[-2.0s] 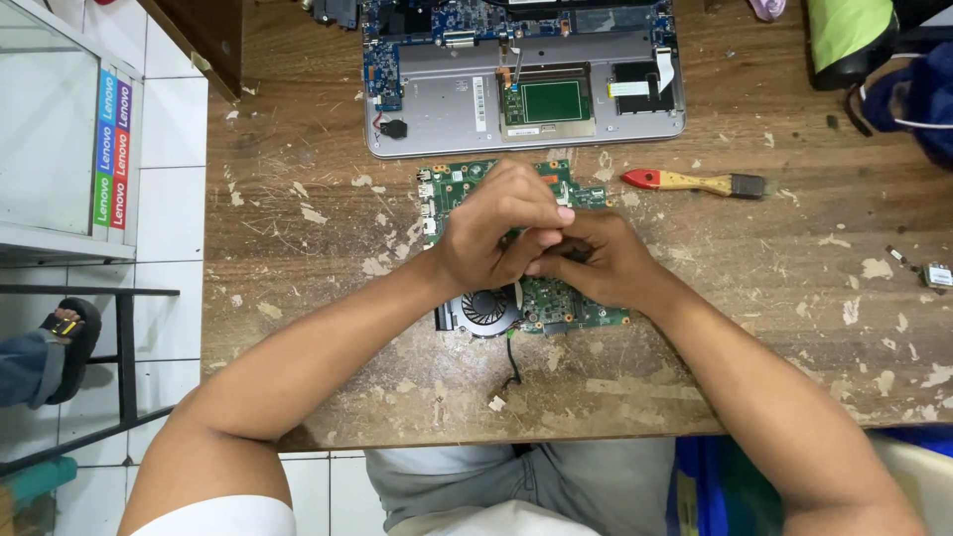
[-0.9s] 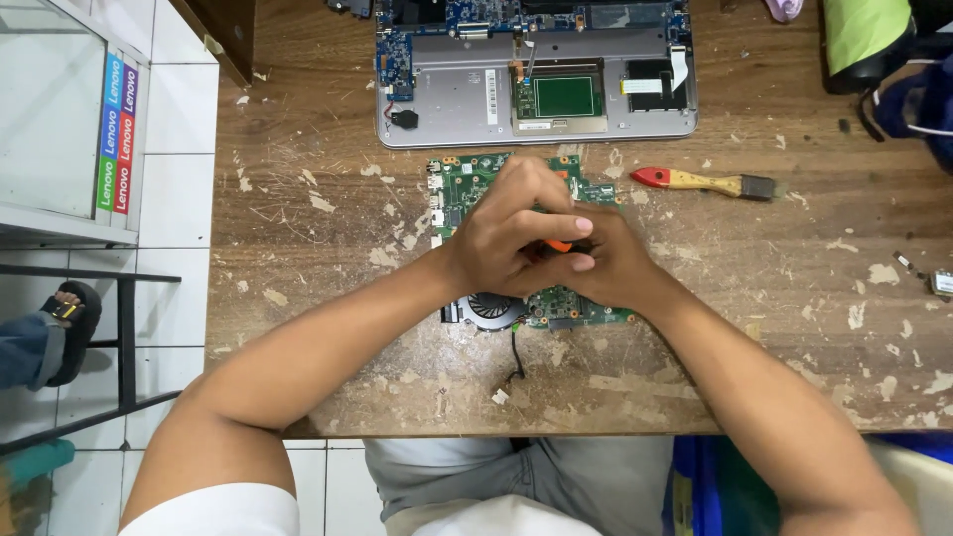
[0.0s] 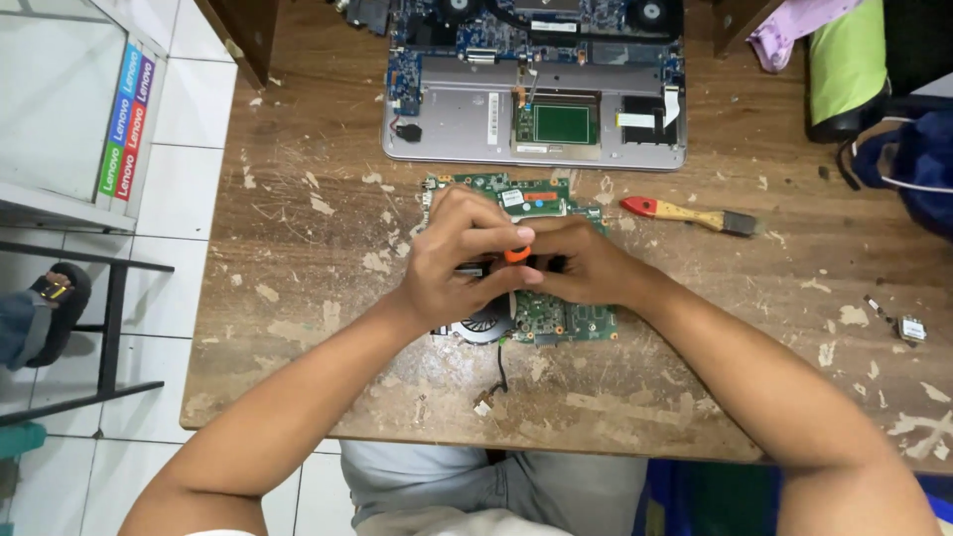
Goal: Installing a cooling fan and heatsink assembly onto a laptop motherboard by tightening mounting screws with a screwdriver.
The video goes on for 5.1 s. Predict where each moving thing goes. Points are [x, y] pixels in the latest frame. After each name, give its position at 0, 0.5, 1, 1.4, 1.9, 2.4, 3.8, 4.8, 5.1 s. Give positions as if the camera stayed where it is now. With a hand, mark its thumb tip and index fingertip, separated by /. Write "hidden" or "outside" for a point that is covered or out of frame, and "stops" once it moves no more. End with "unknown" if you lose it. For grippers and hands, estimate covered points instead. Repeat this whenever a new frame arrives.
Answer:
orange and black screwdriver: [517, 255] [524, 251] [529, 270] [517, 260] [517, 253] [520, 255] [519, 263] stops
left hand: [537, 274]/[531, 237] [539, 264]/[546, 228] [540, 283]/[548, 253] [534, 296]/[524, 239] [517, 262]/[520, 238] [525, 264]/[521, 238] [534, 279]/[523, 238] [537, 283]/[539, 252] [536, 283]/[544, 253]
right hand: [506, 275]/[507, 280] [519, 278]/[508, 273] [509, 287]/[531, 272] [508, 280]/[503, 265] [512, 285]/[491, 259] [514, 283]/[501, 270] [513, 281]/[513, 268] [514, 299]/[505, 274] [510, 279]/[531, 277]

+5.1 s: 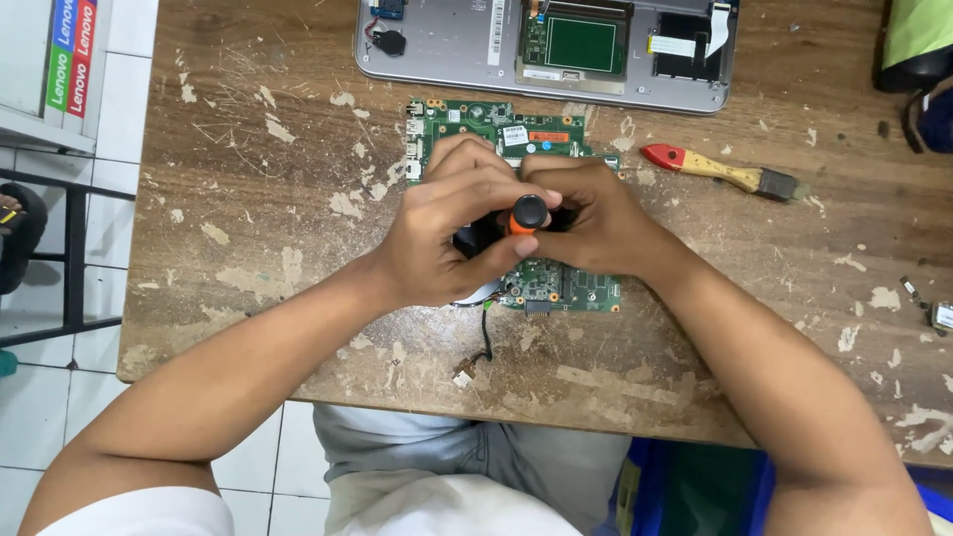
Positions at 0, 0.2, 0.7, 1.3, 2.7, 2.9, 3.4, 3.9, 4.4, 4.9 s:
orange and black screwdriver: [523, 222] [514, 222] [531, 226] [529, 221] [514, 215] [509, 200] [520, 202] [527, 221] [527, 208] [527, 206]
left hand: [537, 242]/[550, 204] [548, 244]/[526, 206] [549, 251]/[539, 206] [546, 258]/[537, 199] [543, 239]/[517, 192] [531, 214]/[505, 175] [528, 217]/[521, 181] [543, 239]/[535, 201] [539, 240]/[531, 183] [537, 241]/[532, 184]
right hand: [505, 234]/[530, 232] [502, 235]/[552, 231] [519, 249]/[517, 234] [504, 236]/[556, 225] [513, 236]/[495, 216] [505, 234]/[491, 216] [511, 237]/[494, 225] [491, 239]/[518, 229] [505, 233]/[519, 213] [503, 231]/[519, 216]

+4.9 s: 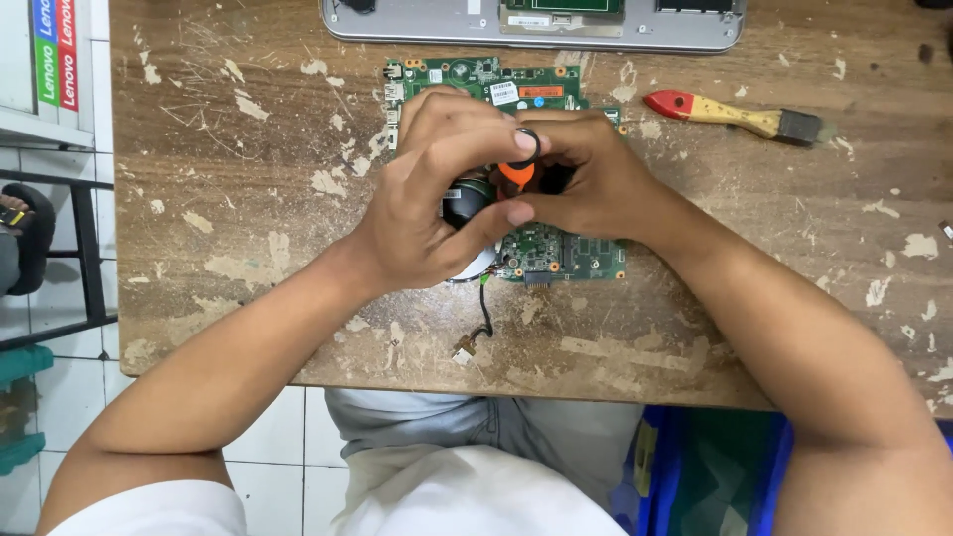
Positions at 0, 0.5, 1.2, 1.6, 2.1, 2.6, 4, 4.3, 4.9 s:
orange and black screwdriver: [515, 173] [509, 168] [522, 186] [518, 173] [517, 193] [512, 173] [530, 165] [524, 174] [510, 192]
left hand: [526, 211]/[516, 148] [507, 185]/[515, 143] [518, 203]/[527, 160] [515, 183]/[523, 142] [542, 209]/[524, 167] [526, 195]/[520, 144] [529, 183]/[531, 120] [518, 189]/[541, 144] [530, 204]/[524, 164]
right hand: [493, 202]/[510, 184] [501, 213]/[495, 193] [493, 206]/[507, 193] [503, 214]/[505, 204] [493, 215]/[531, 195] [494, 195]/[507, 185] [503, 206]/[502, 176] [502, 207]/[508, 187] [497, 208]/[509, 193]

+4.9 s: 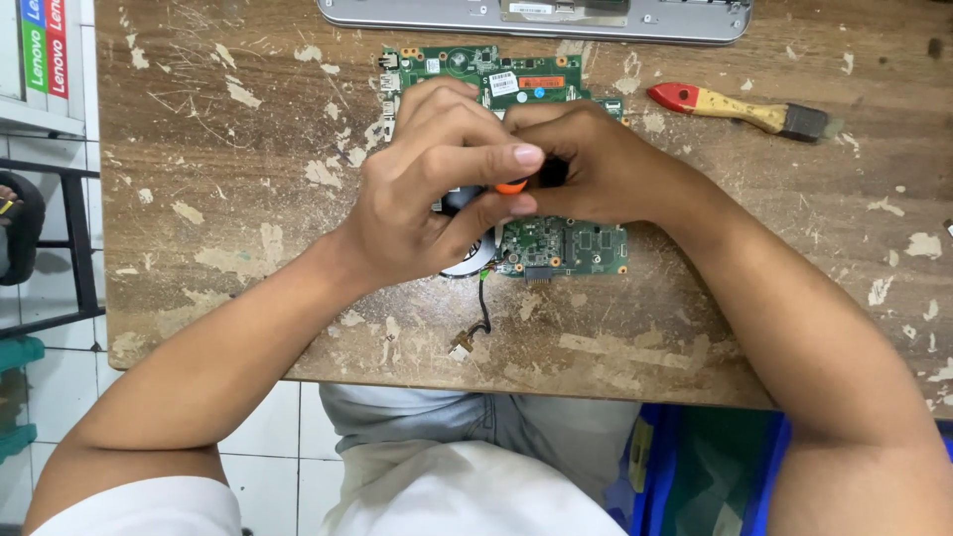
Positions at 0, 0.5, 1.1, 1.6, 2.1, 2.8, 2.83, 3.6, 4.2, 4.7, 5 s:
orange and black screwdriver: [509, 186] [504, 172] [511, 167] [574, 61] [559, 73] [515, 140] [513, 141] [516, 144] [515, 142] [516, 149] [517, 136]
left hand: [530, 200]/[524, 158] [526, 200]/[511, 138] [515, 182]/[525, 137] [474, 144]/[496, 70] [473, 135]/[502, 98] [496, 164]/[521, 108] [498, 167]/[522, 110] [486, 169]/[529, 104] [489, 169]/[532, 102] [493, 172]/[540, 108] [490, 161]/[530, 91]
right hand: [495, 203]/[508, 188] [506, 197]/[495, 176] [510, 217]/[505, 180] [545, 76]/[562, 65] [517, 123]/[530, 94] [504, 159]/[491, 139] [502, 161]/[495, 141] [489, 156]/[524, 145] [489, 153]/[545, 147] [497, 155]/[553, 150] [506, 150]/[520, 134]

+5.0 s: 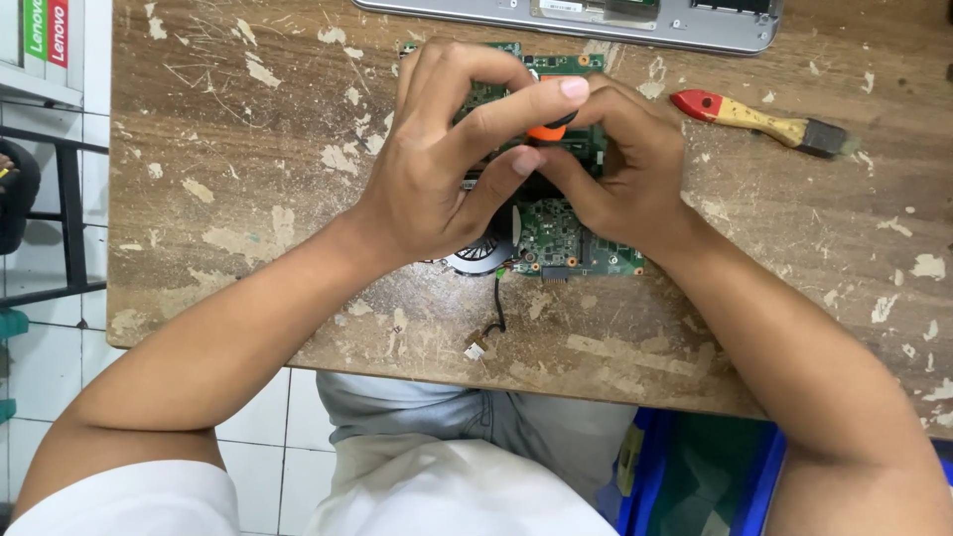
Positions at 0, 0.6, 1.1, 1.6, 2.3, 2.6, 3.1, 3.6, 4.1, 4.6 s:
orange and black screwdriver: [546, 132] [552, 146] [555, 166] [536, 140] [533, 154] [519, 142] [526, 164] [531, 147] [534, 138] [550, 157]
left hand: [522, 156]/[568, 87] [530, 175]/[577, 105] [549, 188]/[573, 139] [532, 152]/[554, 96] [546, 177]/[556, 121] [544, 152]/[531, 108] [553, 180]/[533, 137] [537, 164]/[554, 111] [533, 134]/[550, 99] [557, 175]/[580, 125]
right hand: [532, 146]/[546, 131] [529, 159]/[568, 140] [519, 180]/[530, 142] [518, 156]/[513, 139] [520, 163]/[523, 148] [507, 174]/[504, 126] [519, 176]/[544, 161] [518, 154]/[542, 144] [514, 156]/[526, 145] [516, 157]/[531, 161]

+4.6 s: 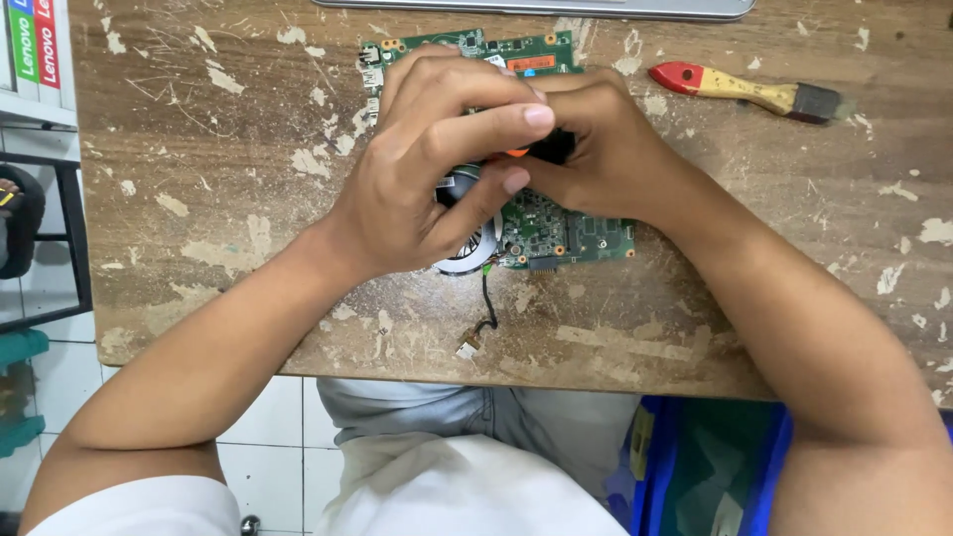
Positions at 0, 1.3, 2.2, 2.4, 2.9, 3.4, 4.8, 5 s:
orange and black screwdriver: [517, 152] [503, 136] [503, 173] [492, 153] [501, 146] [503, 152] [507, 119] [511, 125]
left hand: [519, 171]/[536, 117] [511, 163]/[517, 101] [522, 200]/[513, 146] [511, 170]/[496, 123] [523, 181]/[504, 95] [523, 171]/[513, 130] [514, 157]/[483, 135] [517, 162]/[484, 144]
right hand: [487, 153]/[502, 155] [498, 148]/[496, 144] [465, 183]/[511, 171] [470, 165]/[513, 153] [484, 181]/[493, 147] [509, 162]/[511, 128] [469, 121]/[503, 72] [477, 135]/[502, 91]

